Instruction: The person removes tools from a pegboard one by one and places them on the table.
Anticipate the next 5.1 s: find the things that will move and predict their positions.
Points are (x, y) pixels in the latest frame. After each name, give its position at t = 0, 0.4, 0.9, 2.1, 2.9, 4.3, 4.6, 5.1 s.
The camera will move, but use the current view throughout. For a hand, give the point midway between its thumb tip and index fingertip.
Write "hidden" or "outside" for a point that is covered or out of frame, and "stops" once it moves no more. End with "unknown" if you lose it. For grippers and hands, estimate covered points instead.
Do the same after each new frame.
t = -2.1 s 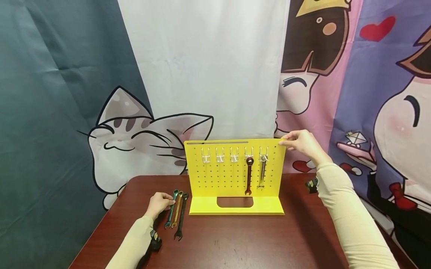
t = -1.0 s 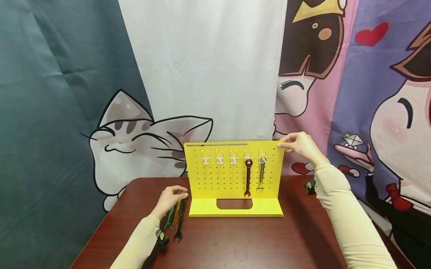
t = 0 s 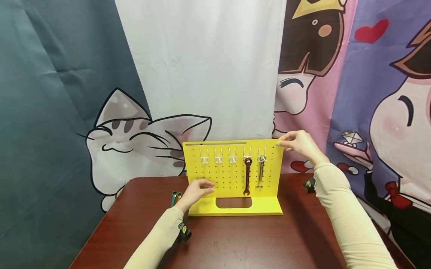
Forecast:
left hand: (213, 189) (225, 185) (236, 178) (251, 173) (250, 179) (249, 180) (250, 180) (244, 178)

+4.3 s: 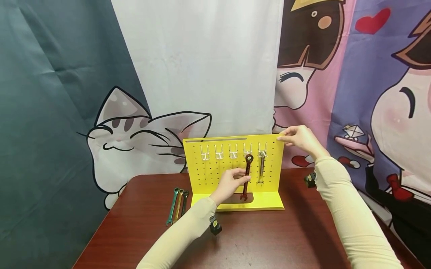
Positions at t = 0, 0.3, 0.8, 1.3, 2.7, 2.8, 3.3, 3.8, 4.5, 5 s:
red wrench: (246, 178) (247, 178) (241, 177) (224, 173) (167, 173) (166, 174) (162, 182) (164, 190) (164, 200) (165, 204)
left hand: (250, 176) (251, 176) (244, 174) (227, 170) (168, 168) (166, 168) (163, 174) (164, 182) (164, 191) (167, 197)

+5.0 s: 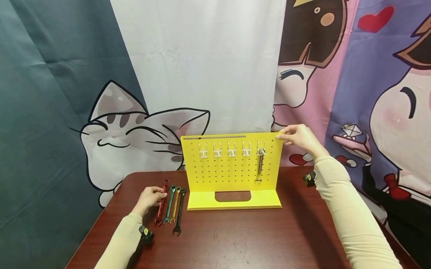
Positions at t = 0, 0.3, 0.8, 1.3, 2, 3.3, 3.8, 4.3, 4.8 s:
left hand: (163, 195) (164, 195) (164, 197) (164, 198) (163, 199) (166, 193) (180, 187) (197, 183) (216, 177)

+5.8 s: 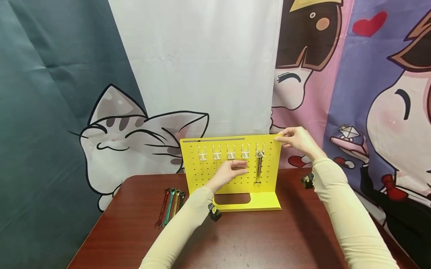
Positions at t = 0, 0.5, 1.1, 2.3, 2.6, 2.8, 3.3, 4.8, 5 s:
silver wrench: (259, 167) (259, 167) (260, 168) (261, 174) (261, 174) (261, 173) (261, 173) (262, 180) (259, 181)
left hand: (248, 168) (258, 168) (261, 163) (263, 166) (264, 166) (264, 165) (264, 165) (265, 170) (262, 172)

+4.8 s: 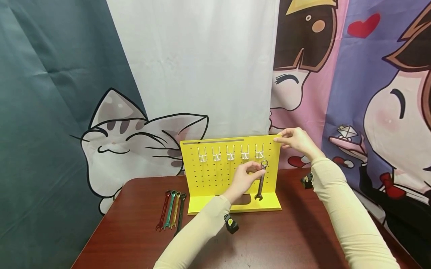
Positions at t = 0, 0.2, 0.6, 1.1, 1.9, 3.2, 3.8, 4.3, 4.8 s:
silver wrench: (261, 180) (258, 181) (250, 181) (234, 176) (208, 166) (162, 160) (154, 166) (152, 175) (153, 184)
left hand: (265, 171) (261, 172) (252, 171) (236, 166) (206, 156) (157, 149) (149, 154) (149, 160) (151, 169)

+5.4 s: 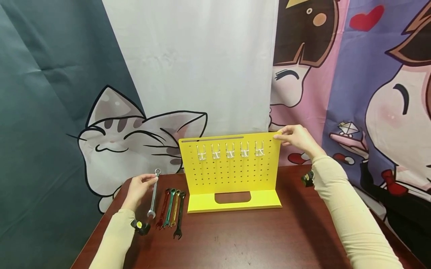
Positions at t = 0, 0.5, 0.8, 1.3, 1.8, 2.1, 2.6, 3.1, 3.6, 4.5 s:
silver wrench: (154, 194) (156, 199) (156, 202) (156, 205) (156, 207) stops
left hand: (155, 178) (156, 183) (157, 186) (158, 190) (159, 193) (160, 194) (160, 194) (161, 194) (162, 195) (160, 198)

